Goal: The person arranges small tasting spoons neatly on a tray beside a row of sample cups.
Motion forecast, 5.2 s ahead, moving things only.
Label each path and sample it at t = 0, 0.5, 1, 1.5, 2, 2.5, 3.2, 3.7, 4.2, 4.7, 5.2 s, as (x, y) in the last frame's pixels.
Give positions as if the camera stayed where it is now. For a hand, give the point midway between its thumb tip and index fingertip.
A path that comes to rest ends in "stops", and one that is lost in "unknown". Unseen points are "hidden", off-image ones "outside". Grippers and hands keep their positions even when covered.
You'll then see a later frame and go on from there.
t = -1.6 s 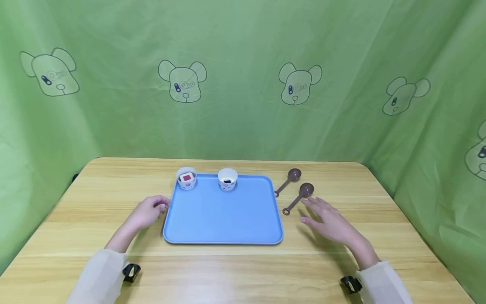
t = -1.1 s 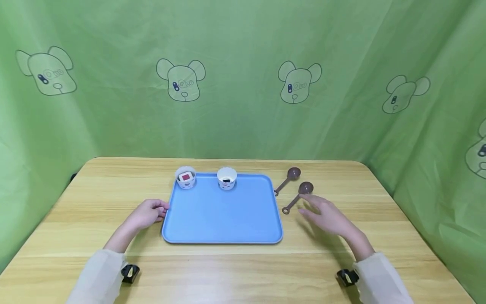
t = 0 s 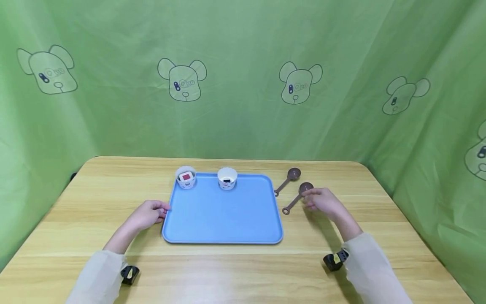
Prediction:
brown plastic spoon: (298, 198) (299, 197) (299, 197) (297, 198) (298, 198) (298, 196) (297, 189) (290, 183) (282, 179) (272, 178) (262, 177)
right hand: (314, 196) (311, 196) (309, 195) (310, 194) (310, 194) (311, 192) (310, 185) (304, 179) (295, 175) (284, 175) (275, 174)

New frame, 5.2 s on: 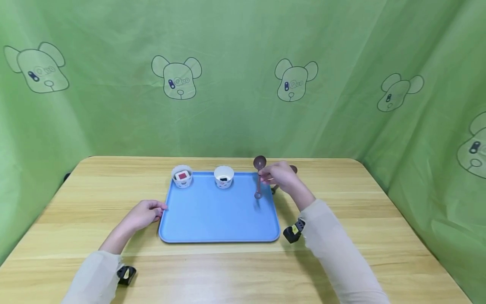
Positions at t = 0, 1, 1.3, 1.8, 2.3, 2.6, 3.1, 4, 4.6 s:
brown plastic spoon: (259, 176) (243, 175) (240, 175) (235, 174) (227, 175) (222, 176) (217, 177) (207, 184) (203, 190)
right hand: (272, 172) (256, 171) (253, 171) (248, 171) (239, 171) (236, 172) (229, 174) (219, 180) (218, 189)

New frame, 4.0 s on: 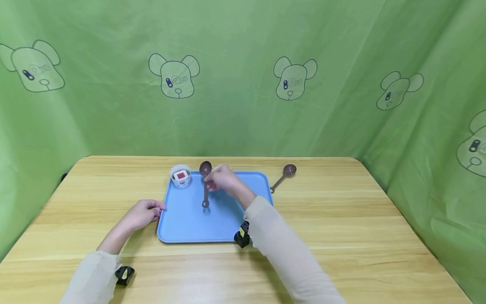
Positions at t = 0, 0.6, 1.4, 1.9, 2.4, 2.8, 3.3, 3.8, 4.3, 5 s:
right hand: (218, 180) (216, 189) (217, 189) (218, 189) (217, 190) (217, 191) (219, 190) (223, 183) (232, 174) (248, 169)

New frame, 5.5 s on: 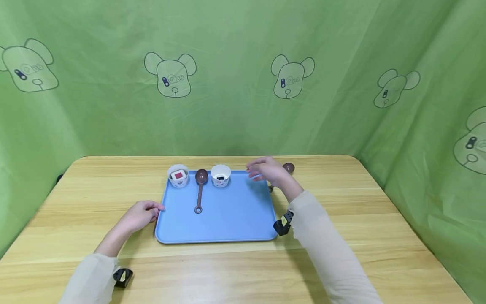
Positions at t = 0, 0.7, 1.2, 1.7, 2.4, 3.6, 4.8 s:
right hand: (260, 167) (279, 167) (289, 170) (293, 173) (293, 177) stops

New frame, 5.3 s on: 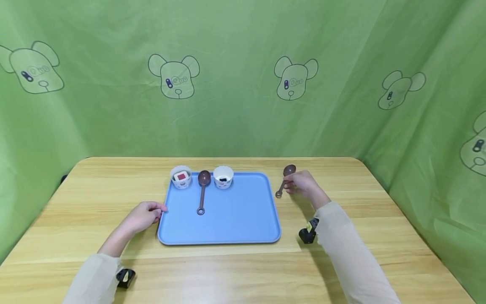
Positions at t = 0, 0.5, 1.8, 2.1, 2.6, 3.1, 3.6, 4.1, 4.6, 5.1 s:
brown plastic spoon: (285, 181) (285, 181) (277, 173) (275, 173) (269, 175) (264, 176) (258, 178) (253, 181) (249, 183) (246, 186)
right hand: (296, 179) (296, 178) (289, 171) (288, 171) (281, 174) (277, 174) (271, 177) (266, 179) (262, 181) (259, 184)

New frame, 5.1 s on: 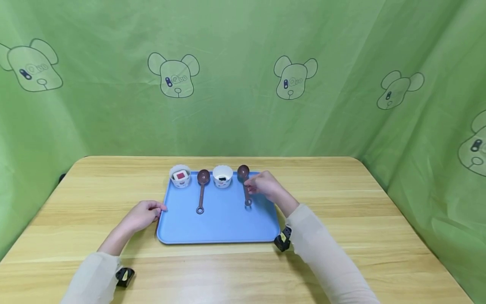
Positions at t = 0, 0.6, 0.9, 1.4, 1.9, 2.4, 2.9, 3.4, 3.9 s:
right hand: (258, 183) (257, 185) (256, 187) (257, 188) (257, 189) (258, 189) (261, 187) (270, 182) unknown

